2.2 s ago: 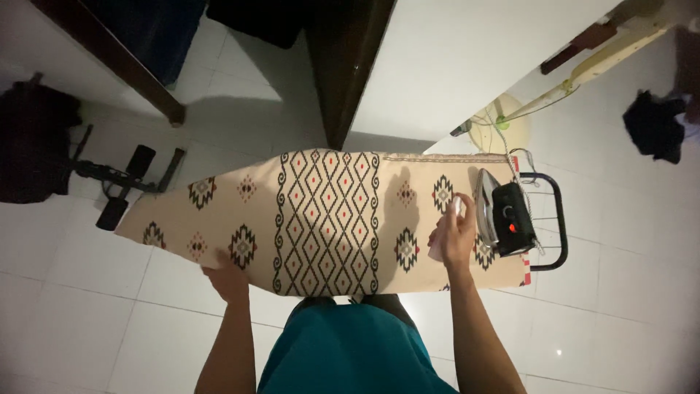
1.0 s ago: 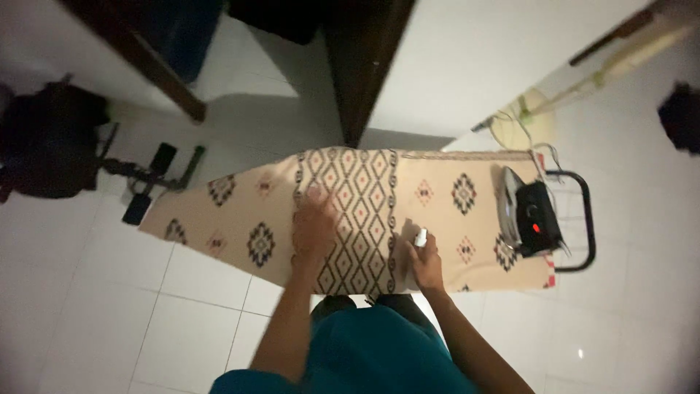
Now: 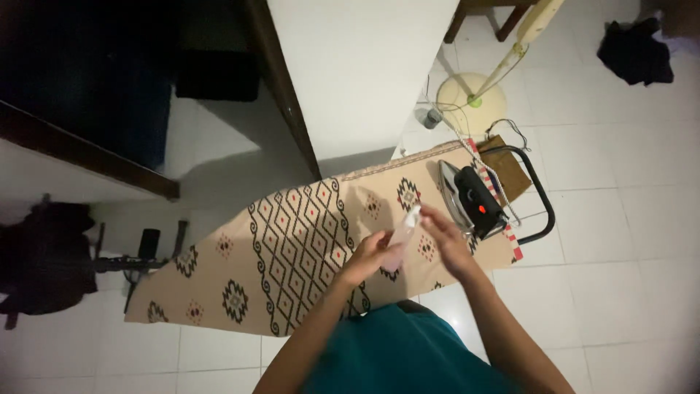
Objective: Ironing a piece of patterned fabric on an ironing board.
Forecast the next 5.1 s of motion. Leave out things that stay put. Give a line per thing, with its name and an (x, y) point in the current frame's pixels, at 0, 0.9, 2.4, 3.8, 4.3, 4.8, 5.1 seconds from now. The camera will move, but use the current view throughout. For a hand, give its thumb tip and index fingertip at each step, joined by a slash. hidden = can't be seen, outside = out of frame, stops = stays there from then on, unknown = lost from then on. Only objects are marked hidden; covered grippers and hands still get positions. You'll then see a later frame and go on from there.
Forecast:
small spray bottle with white nozzle: (401, 239) (301, 215) (270, 217) (248, 222) (459, 169) (483, 173) (483, 173)
black and silver clothes iron: (471, 200) (367, 270) (423, 220) (386, 215) (378, 235) (384, 233) (400, 228)
left hand: (400, 246)/(401, 237) (314, 218)/(310, 203) (282, 223)/(276, 206) (257, 227)/(252, 217) (454, 182)/(467, 166) (457, 174)/(483, 139) (331, 191)/(335, 181)
right hand: (428, 219)/(421, 207) (353, 264)/(369, 256) (416, 204)/(436, 207) (383, 197)/(401, 198) (358, 225)/(368, 222) (365, 221)/(374, 216) (378, 213)/(393, 217)

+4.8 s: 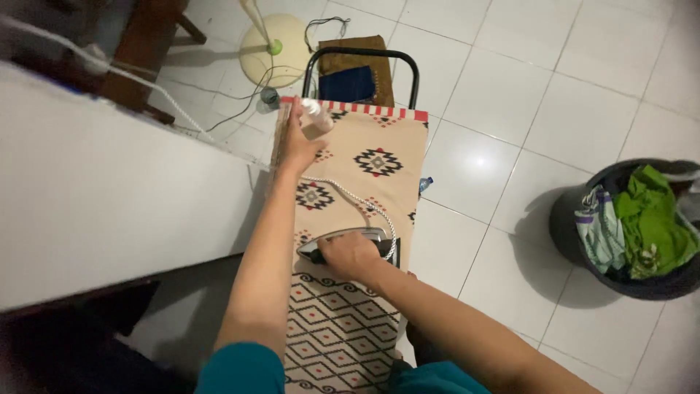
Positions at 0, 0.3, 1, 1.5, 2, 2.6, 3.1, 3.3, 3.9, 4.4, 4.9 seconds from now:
black and silver clothes iron: (349, 250) (352, 230) (355, 335) (312, 350) (313, 365) outside outside outside outside outside outside
beige patterned fabric: (343, 312) (343, 312) (343, 312) (343, 312) (346, 303) (353, 294) (350, 294) (352, 301) (356, 290) (349, 299) (355, 303)
left hand: (324, 141)/(297, 100) (286, 280)/(279, 270) (292, 370)/(268, 357) outside outside outside outside outside outside outside outside
right hand: (330, 261)/(330, 247) (327, 247)/(339, 229) (340, 340)/(348, 318) (300, 357)/(301, 335) (313, 383)/(311, 351) outside outside outside outside outside outside

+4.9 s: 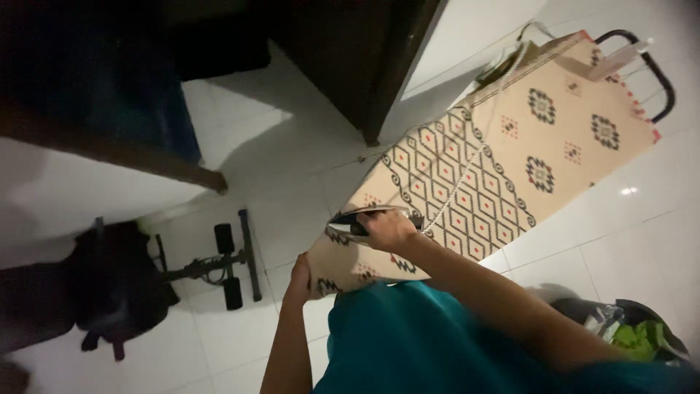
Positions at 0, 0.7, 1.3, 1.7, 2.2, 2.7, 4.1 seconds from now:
black and silver clothes iron: (372, 224) (376, 246) (359, 250) (409, 253) (450, 231) (482, 212) (502, 138)
beige patterned fabric: (457, 186) (458, 181) (462, 178) (460, 179) (455, 172) (445, 184) (445, 184)
left hand: (303, 253)/(316, 255) (288, 272)/(297, 263) (299, 274)/(295, 263) (287, 270)/(295, 265) (299, 263)/(288, 264) (387, 235)/(379, 210) (435, 152)/(422, 131)
right hand: (367, 241)/(363, 226) (372, 269)/(362, 256) (349, 274)/(343, 250) (409, 278)/(397, 265) (441, 245)/(442, 228) (479, 215)/(491, 206) (496, 128)/(509, 118)

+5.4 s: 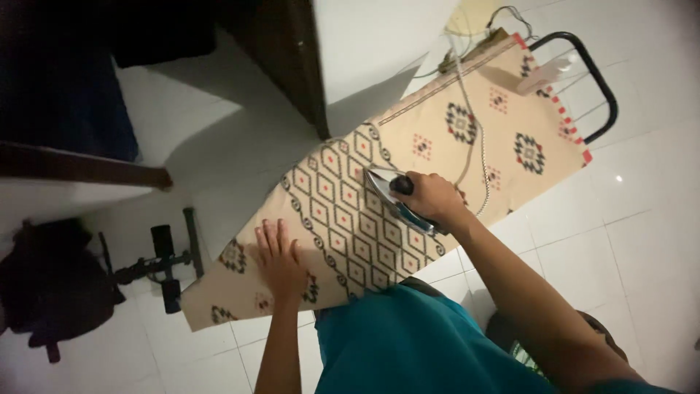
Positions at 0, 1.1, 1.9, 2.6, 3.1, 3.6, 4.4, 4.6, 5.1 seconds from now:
black and silver clothes iron: (406, 200) (283, 217) (259, 264) (267, 289) (266, 275) (340, 241) (486, 165) (492, 150) (470, 173)
beige patterned fabric: (359, 210) (384, 204) (386, 203) (369, 206) (369, 205) (369, 207) (357, 214) stops
left hand: (294, 241)/(279, 221) (206, 279)/(212, 277) (213, 278)/(216, 266) (193, 275)/(205, 269) (195, 279)/(206, 277) (191, 278)/(186, 286) (315, 222)/(297, 204) (320, 213)/(300, 198) (400, 179)/(382, 156)
right hand: (394, 199)/(406, 188) (268, 210)/(293, 202) (245, 284)/(251, 258) (265, 311)/(259, 294) (252, 296)/(266, 270) (330, 237)/(349, 225) (474, 151)/(493, 143) (480, 133)/(499, 127) (462, 169)/(469, 157)

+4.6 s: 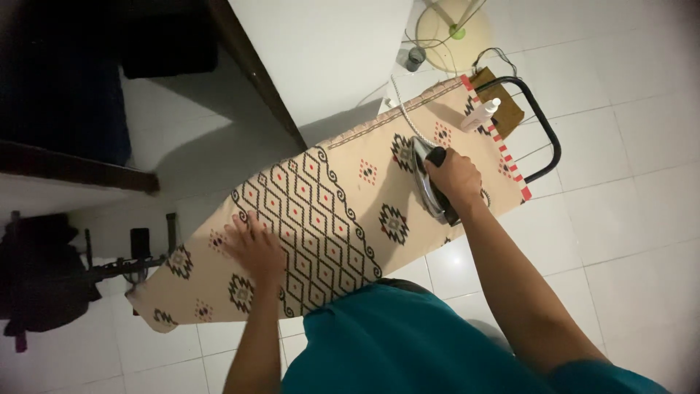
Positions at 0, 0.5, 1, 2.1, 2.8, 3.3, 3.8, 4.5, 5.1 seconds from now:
black and silver clothes iron: (436, 181) (410, 201) (417, 191) (346, 190) (224, 245) (272, 257) (372, 222) (398, 175) (392, 201)
left hand: (269, 228)/(252, 212) (347, 201)/(332, 178) (339, 204)/(327, 181) (213, 259)/(189, 249) (165, 279)/(180, 280) (152, 280)/(148, 277) (245, 238)/(234, 215) (324, 247)/(308, 225) (325, 261)/(305, 243)
right hand: (424, 164)/(445, 159) (401, 197)/(412, 186) (405, 188)/(421, 175) (334, 173)/(350, 174) (208, 248)/(231, 238) (253, 265)/(273, 243) (362, 214)/(384, 202) (385, 166)/(400, 162) (379, 210)/(390, 196)

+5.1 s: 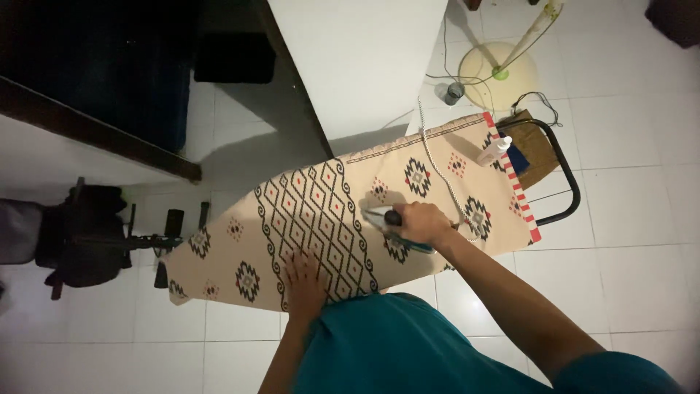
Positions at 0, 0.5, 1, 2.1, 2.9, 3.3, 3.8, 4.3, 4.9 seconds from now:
black and silver clothes iron: (400, 225) (404, 206) (379, 201) (275, 220) (326, 239) (405, 223) (439, 196) (420, 152) (430, 198)
beige patterned fabric: (317, 232) (317, 232) (317, 232) (352, 230) (328, 232) stops
left hand: (325, 273)/(309, 251) (324, 274)/(309, 250) (298, 256)/(289, 233) (207, 254)/(189, 242) (217, 241)/(208, 222) (274, 231)/(265, 207) (343, 220)/(328, 196) (340, 236)/(326, 217) (331, 267)/(314, 246)
right hand: (385, 232)/(399, 220) (392, 195)/(411, 187) (371, 179)/(389, 179) (266, 207)/(286, 201) (317, 235)/(339, 226) (394, 207)/(419, 203) (432, 177)/(456, 174) (423, 151)/(431, 149) (427, 216)/(434, 212)

